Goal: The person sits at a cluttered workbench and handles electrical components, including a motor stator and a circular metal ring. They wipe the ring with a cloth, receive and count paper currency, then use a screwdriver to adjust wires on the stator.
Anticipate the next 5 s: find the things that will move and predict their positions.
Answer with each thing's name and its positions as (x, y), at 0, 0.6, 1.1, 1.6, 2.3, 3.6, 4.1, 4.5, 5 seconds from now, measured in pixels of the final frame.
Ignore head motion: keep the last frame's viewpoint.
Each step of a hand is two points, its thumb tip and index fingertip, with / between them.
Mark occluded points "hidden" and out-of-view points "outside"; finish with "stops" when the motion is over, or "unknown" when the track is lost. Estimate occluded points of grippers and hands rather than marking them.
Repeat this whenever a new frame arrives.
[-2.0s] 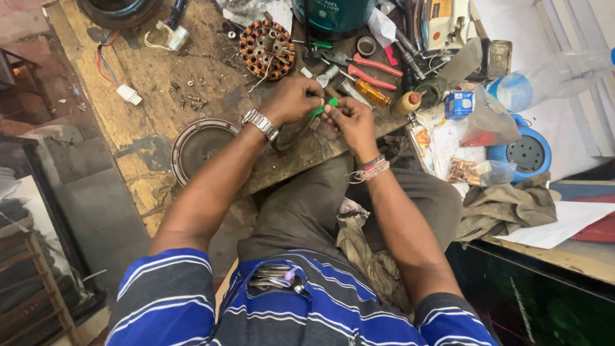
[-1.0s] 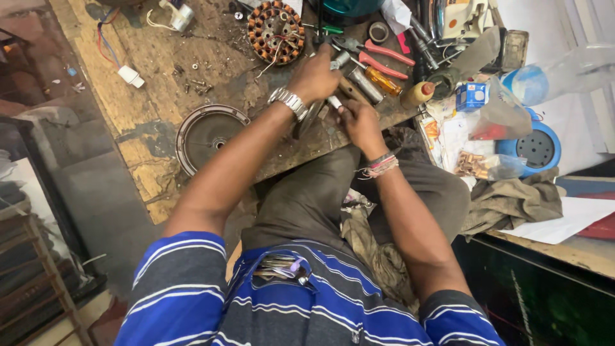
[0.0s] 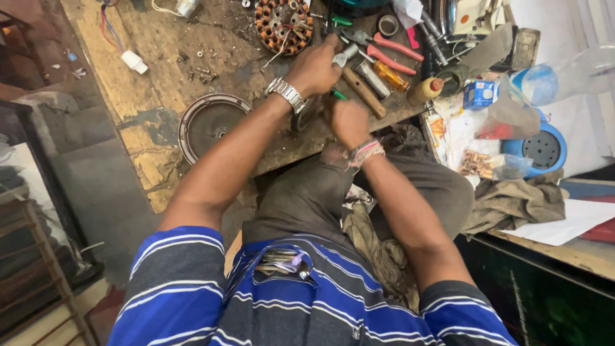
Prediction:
dark circular metal ring: (307, 108) (323, 95) (328, 95) (312, 102) (329, 97) (336, 97) (334, 100) (344, 93) (331, 97)
left hand: (336, 65)/(335, 43) (340, 69)/(344, 44) (341, 69)/(343, 55) (342, 73)/(332, 51) (347, 70)/(345, 55) (350, 71)/(344, 56) (349, 74)/(343, 56) (350, 61)/(348, 45) (350, 71)/(351, 45)
right hand: (324, 107)/(331, 105) (330, 101)/(336, 100) (328, 103)/(337, 104) (318, 111)/(324, 114) (331, 101)/(339, 105) (328, 102)/(336, 105) (329, 102)/(337, 106) (349, 89)/(352, 87) (341, 101)/(346, 100)

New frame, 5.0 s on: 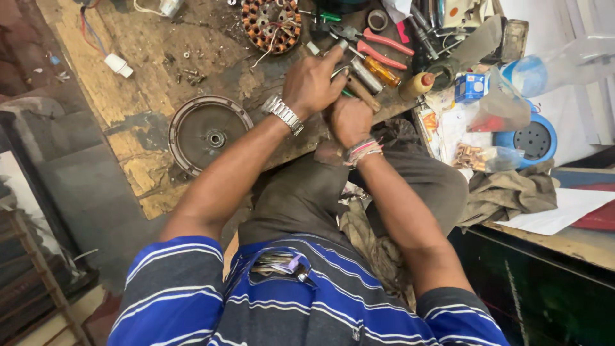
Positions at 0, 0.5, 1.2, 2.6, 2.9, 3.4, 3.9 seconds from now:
right hand: (336, 103)/(341, 102) (338, 106)/(343, 111) (334, 107)/(340, 112) (328, 108)/(334, 113) (322, 109)/(327, 113) (333, 101)/(338, 105) (321, 102)/(332, 109)

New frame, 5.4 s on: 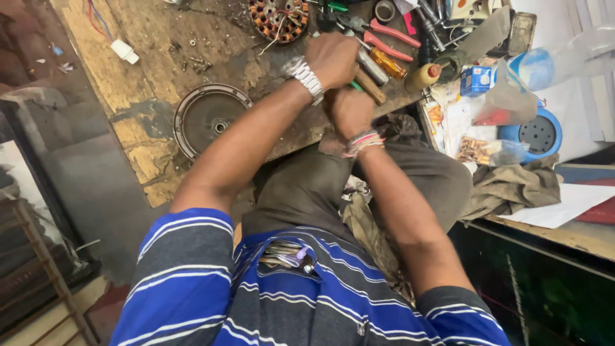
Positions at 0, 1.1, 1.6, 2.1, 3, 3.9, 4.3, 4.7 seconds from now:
dark circular metal ring: (327, 96) (322, 98) (325, 95) (337, 89) (318, 87) (325, 86) stops
brown sandpaper piece: (332, 144) (332, 144) (332, 144) (332, 144) (332, 144) (348, 113) (333, 92) (329, 99)
left hand: (354, 61)/(351, 48) (357, 62)/(351, 50) (357, 60)/(347, 44) (356, 57)/(350, 43) (358, 46)/(354, 35) (356, 50)/(349, 37) stops
right hand: (334, 95)/(341, 99) (325, 97)/(335, 101) (331, 95)/(337, 98) (331, 89)/(339, 95) (284, 144)/(280, 131) (348, 117)/(354, 109) (335, 101)/(332, 85) (325, 118)/(323, 104)

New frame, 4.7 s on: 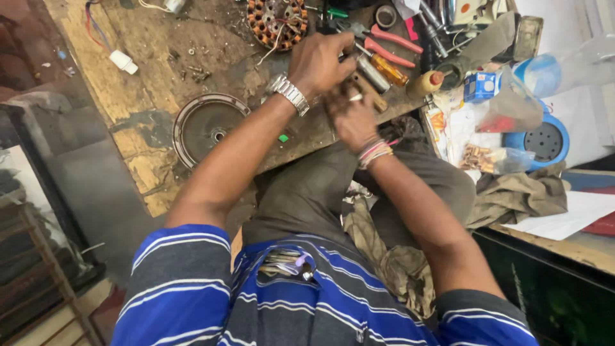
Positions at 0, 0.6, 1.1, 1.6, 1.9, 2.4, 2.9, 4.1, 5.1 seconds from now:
dark circular metal ring: (322, 96) (320, 98) (320, 96) (323, 103) (320, 103) (321, 105) (327, 99) (333, 120) (327, 107)
brown sandpaper piece: (329, 104) (322, 113) (324, 108) hidden hidden hidden (323, 118) hidden hidden
left hand: (355, 60)/(350, 45) (357, 61)/(351, 47) (355, 55)/(350, 41) (352, 66)/(352, 50) (349, 66)/(348, 51) (348, 68)/(348, 53) (353, 66)/(354, 47) (357, 82)/(357, 77) (346, 67)/(344, 64)
right hand: (326, 124)/(323, 109) (318, 117)/(314, 112) (321, 126)/(318, 114) (329, 126)/(323, 111) (322, 123)/(316, 114) (329, 120)/(327, 112) (324, 122)/(318, 109) (327, 126)/(323, 124) (334, 121)/(334, 114)

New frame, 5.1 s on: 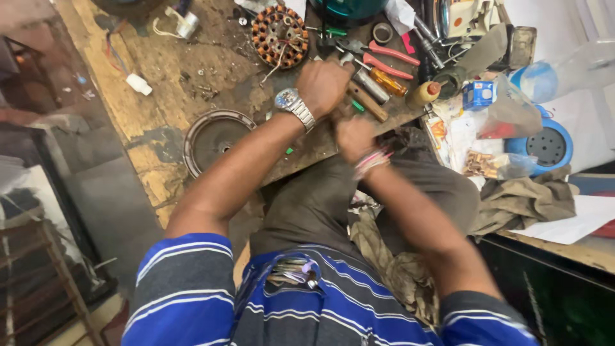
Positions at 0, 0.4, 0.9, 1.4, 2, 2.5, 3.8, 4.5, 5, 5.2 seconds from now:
dark circular metal ring: (325, 115) (320, 112) (316, 110) (316, 108) (316, 110) (317, 111) (313, 106) (319, 109) stops
brown sandpaper piece: hidden (317, 133) (339, 108) (336, 113) (330, 109) (320, 123) (314, 120) (315, 127) stops
left hand: (342, 77)/(339, 74) (341, 73)/(333, 54) (339, 68)/(335, 61) (341, 71)/(339, 61) (339, 72)/(338, 61) (342, 73)/(342, 59) (340, 74)/(341, 59) (341, 74)/(343, 60) (347, 71)/(343, 65) (344, 73)/(344, 67)
right hand: (334, 129)/(334, 122) (311, 133)/(314, 127) (346, 106)/(339, 107) (339, 113)/(341, 112) (330, 115)/(330, 103) (316, 133)/(310, 120) (317, 131)/(313, 118) (324, 132)/(315, 116) (320, 125)/(319, 120) (327, 130)/(322, 119)

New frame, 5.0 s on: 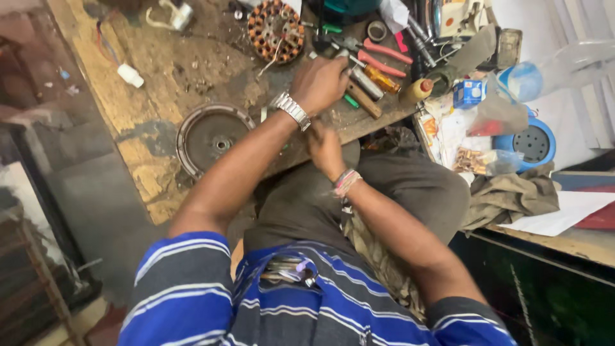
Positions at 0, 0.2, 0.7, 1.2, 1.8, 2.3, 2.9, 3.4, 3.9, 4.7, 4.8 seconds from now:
dark circular metal ring: (322, 113) (323, 109) (317, 111) (322, 110) (320, 111) (322, 108) (322, 110) (268, 97) (258, 90) (312, 105) (312, 106)
brown sandpaper piece: (316, 128) (316, 128) (314, 130) hidden hidden hidden (327, 118) (401, 53) stops
left hand: (348, 73)/(344, 67) (345, 75)/(344, 69) (344, 73)/(344, 64) (346, 77)/(345, 69) (343, 77)/(342, 69) (343, 79)/(341, 69) (347, 77)/(344, 64) (296, 59)/(291, 52) (269, 58)/(263, 51) (342, 61)/(335, 54) (342, 63)/(336, 55)
right hand: (318, 127)/(318, 121) (325, 131)/(321, 120) (323, 131)/(319, 118) (328, 129)/(320, 116) (328, 126)/(325, 112) (328, 119)/(324, 101) (325, 124)/(326, 108) (326, 106)/(325, 96) (313, 107)/(313, 102) (303, 145)/(300, 134) (316, 143)/(315, 133)

